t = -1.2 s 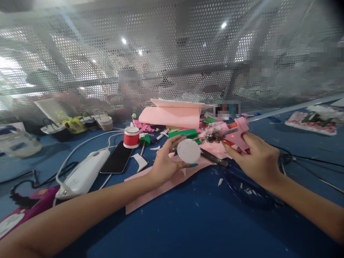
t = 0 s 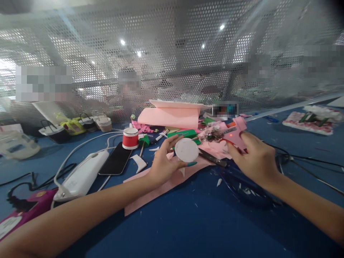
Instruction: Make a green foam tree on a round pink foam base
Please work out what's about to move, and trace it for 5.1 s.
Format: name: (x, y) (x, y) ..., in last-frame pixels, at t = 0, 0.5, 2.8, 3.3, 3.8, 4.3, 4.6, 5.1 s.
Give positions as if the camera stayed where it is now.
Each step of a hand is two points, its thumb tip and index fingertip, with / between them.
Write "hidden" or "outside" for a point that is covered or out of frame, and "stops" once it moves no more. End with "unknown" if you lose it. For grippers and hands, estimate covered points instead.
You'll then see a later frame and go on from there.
white round disc: (187, 150) (184, 148) (188, 162) (188, 165) stops
pink hot glue gun: (230, 132) (231, 131) hidden (300, 148) stops
pink foam circle: hidden hidden (161, 152) (167, 153) (164, 145) (190, 151) (191, 155) (190, 159)
left hand: (192, 165)/(181, 136) (189, 161)/(178, 134) (190, 181)/(185, 145) (169, 160)/(165, 142) (167, 137)/(163, 142) (190, 144)/(184, 148) (186, 147)/(185, 141) (194, 176)/(197, 142)

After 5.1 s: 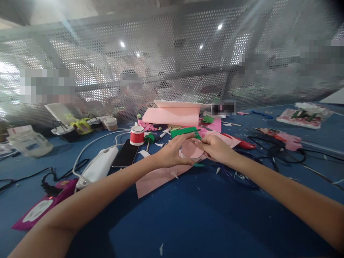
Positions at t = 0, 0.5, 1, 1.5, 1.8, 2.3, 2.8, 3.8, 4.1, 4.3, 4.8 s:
pink foam circle: (192, 149) (191, 150) (192, 153) (192, 152) (192, 152) (192, 153) (191, 152) (197, 149) (200, 152) stops
left hand: (196, 163)/(198, 136) (194, 160)/(196, 137) (194, 164)/(200, 147) (194, 163)/(199, 145) (195, 163)/(198, 143) (194, 164)/(196, 143) (193, 162)/(190, 135) (197, 165)/(191, 132) (196, 156)/(194, 133) (197, 153)/(197, 146) (196, 152)/(195, 149)
right hand: (191, 142)/(199, 152) (206, 130)/(210, 140) (219, 137)/(222, 146) (215, 142)/(218, 151) (212, 150)/(212, 155) (211, 150)/(213, 156) (212, 144)/(214, 145) (200, 157)/(200, 149) (200, 154)/(202, 154) stops

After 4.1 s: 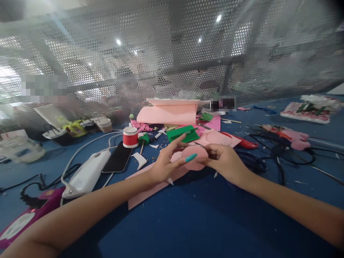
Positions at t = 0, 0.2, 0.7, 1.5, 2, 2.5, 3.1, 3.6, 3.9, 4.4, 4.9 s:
white round disc: hidden hidden hidden hidden hidden hidden hidden hidden (195, 157) (196, 162) (197, 166)
pink foam circle: (195, 157) (194, 156) (194, 157) (190, 152) (192, 151) (190, 154) (193, 159) (196, 164) (196, 163) (196, 163) (197, 166)
left hand: (190, 161)/(188, 135) (191, 157)/(192, 148) (190, 157)/(190, 152) (185, 149)/(184, 148) (189, 153)/(185, 153) (190, 154)/(185, 157) (194, 160)/(185, 162) (193, 163)/(189, 166) (192, 165)/(193, 165) (195, 170)/(195, 165) (194, 169)/(196, 164)
right hand: (195, 159)/(198, 158) (195, 158)/(198, 158) (196, 160)/(196, 159) (195, 158)/(197, 157) (194, 158)/(196, 157) (193, 159)/(195, 158) (196, 153)/(206, 164) (196, 157)/(206, 167) (197, 162)/(206, 169) (199, 164)/(200, 165) (198, 170)/(197, 168)

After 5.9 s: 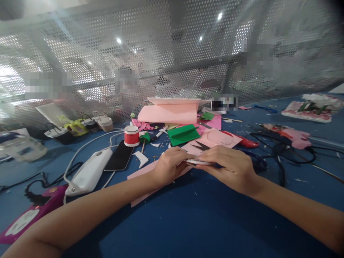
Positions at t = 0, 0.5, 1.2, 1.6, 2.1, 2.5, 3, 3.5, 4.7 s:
left hand: (192, 163)/(196, 160) (193, 164)/(197, 160) (192, 160)/(190, 149) (195, 163)/(191, 155) (192, 162)/(192, 158) (193, 166)/(197, 158) (194, 166)/(194, 163) (196, 161)/(189, 167) (191, 153)/(184, 161)
right hand: (200, 165)/(199, 162) (197, 168)/(199, 162) (197, 157)/(207, 159) (199, 155)/(207, 160) (200, 160)/(204, 160) (198, 163)/(205, 164) (197, 162)/(203, 161) (196, 158)/(198, 157) (199, 150)/(197, 152)

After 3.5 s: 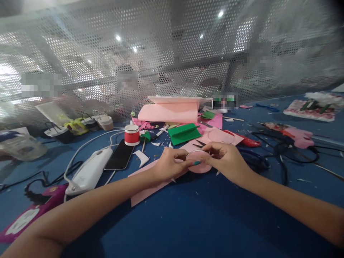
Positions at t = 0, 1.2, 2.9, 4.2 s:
pink foam circle: (199, 161) (193, 161) (180, 140) (181, 144)
large scissors with dark blue handles: (252, 158) (252, 158) hidden (216, 133)
left hand: (197, 161)/(190, 166) (192, 153)/(185, 160) (180, 141)/(173, 134) (183, 144)/(179, 136)
right hand: (197, 157)/(200, 156) (201, 149)/(198, 152) unknown

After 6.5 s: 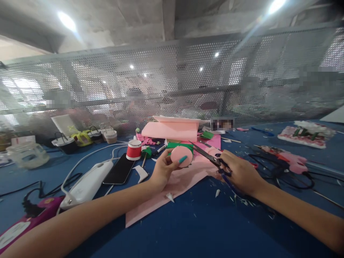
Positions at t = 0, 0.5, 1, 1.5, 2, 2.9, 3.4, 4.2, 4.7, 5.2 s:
right hand: (216, 165)/(220, 167) (215, 167)/(219, 165) (215, 169)/(219, 167) (215, 172)/(219, 167) (215, 172)/(221, 170) (215, 170)/(220, 168) (217, 169)/(219, 165) (216, 173)/(221, 171) stops

